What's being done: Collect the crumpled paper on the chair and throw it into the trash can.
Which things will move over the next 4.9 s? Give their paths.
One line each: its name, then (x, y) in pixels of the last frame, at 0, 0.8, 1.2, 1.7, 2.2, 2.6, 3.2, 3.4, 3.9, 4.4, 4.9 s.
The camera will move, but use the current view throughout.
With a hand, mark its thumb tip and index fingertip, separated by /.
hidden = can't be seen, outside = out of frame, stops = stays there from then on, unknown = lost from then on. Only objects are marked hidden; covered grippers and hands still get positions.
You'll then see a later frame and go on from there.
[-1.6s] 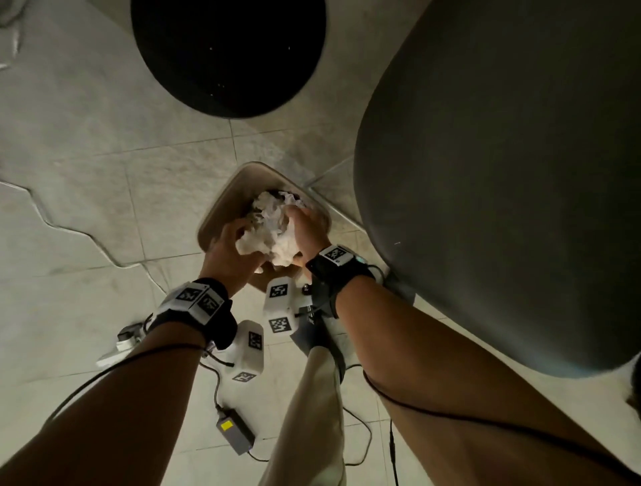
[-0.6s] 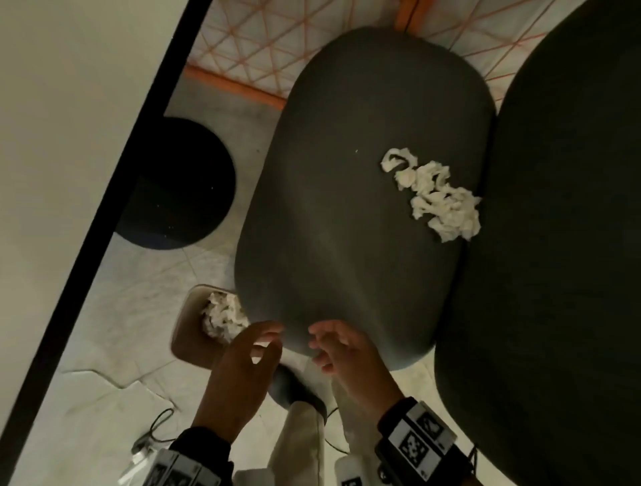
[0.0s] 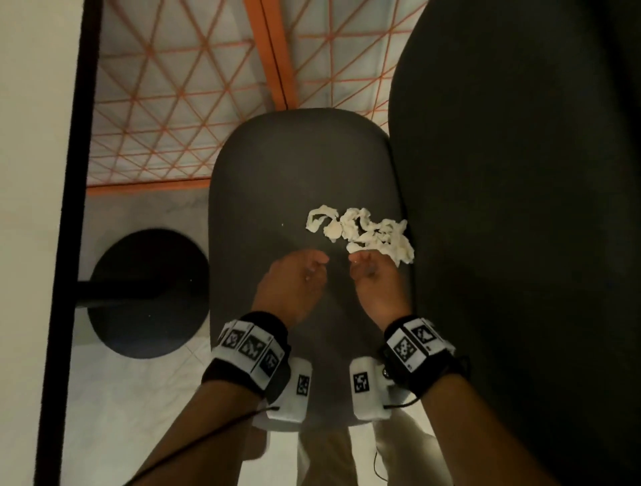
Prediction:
crumpled white paper bunch: (339, 223) (323, 227) (327, 240) (350, 260) (351, 239) (362, 241) (353, 249) (370, 216) (376, 221) (341, 280) (334, 317)
crumpled white paper bunch: (386, 240) (359, 224) (388, 253) (386, 263) (384, 269) (376, 275) (378, 294) (388, 266) (381, 272) (384, 315) (386, 308)
left hand: (322, 269)/(331, 262) (320, 229)/(318, 226) (322, 237)/(334, 239) (352, 257)/(352, 253) (347, 240)/(354, 234) (366, 242)/(355, 246) (348, 246)/(370, 232) (377, 216)/(367, 228) (371, 228)/(367, 220) (349, 273)/(345, 275) (351, 277)/(328, 313)
right hand: (353, 265)/(346, 259) (360, 209)/(354, 207) (387, 268)/(381, 252) (390, 249)/(391, 249) (390, 276)/(393, 273) (374, 272)/(376, 269) (389, 284)/(387, 280) (391, 259)/(398, 254) (390, 252)/(386, 260) (395, 295)/(398, 283) (419, 258)/(387, 295)

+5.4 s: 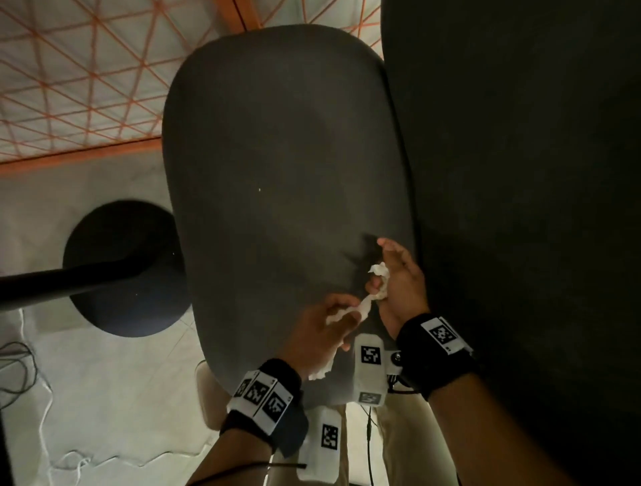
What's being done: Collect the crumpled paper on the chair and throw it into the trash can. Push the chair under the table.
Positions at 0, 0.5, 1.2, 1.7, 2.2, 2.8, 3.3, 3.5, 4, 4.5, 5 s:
crumpled white paper bunch: (329, 346) (329, 376) outside (239, 437) (238, 406) hidden hidden hidden hidden hidden hidden
crumpled white paper bunch: (377, 285) (342, 324) (303, 419) (261, 435) (253, 391) hidden hidden hidden hidden hidden hidden
left hand: (357, 314)/(359, 308) (355, 339)/(348, 308) (236, 468)/(262, 477) (223, 464)/(245, 467) (249, 403)/(246, 396) (260, 457)/(250, 446) unknown
right hand: (385, 246)/(375, 243) (341, 286)/(337, 309) (296, 436)/(293, 433) (254, 427)/(270, 425) (234, 390)/(245, 380) (284, 419)/(284, 419) unknown

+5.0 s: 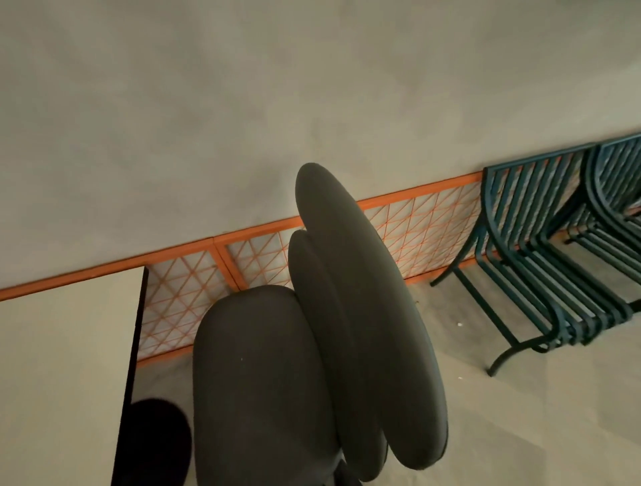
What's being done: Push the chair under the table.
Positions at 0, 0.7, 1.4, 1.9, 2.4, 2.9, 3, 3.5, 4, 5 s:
grey padded chair: (301, 376) (301, 376) (301, 376) (301, 376) (301, 376) (301, 376) (301, 376) (301, 376) (301, 376) (181, 386)

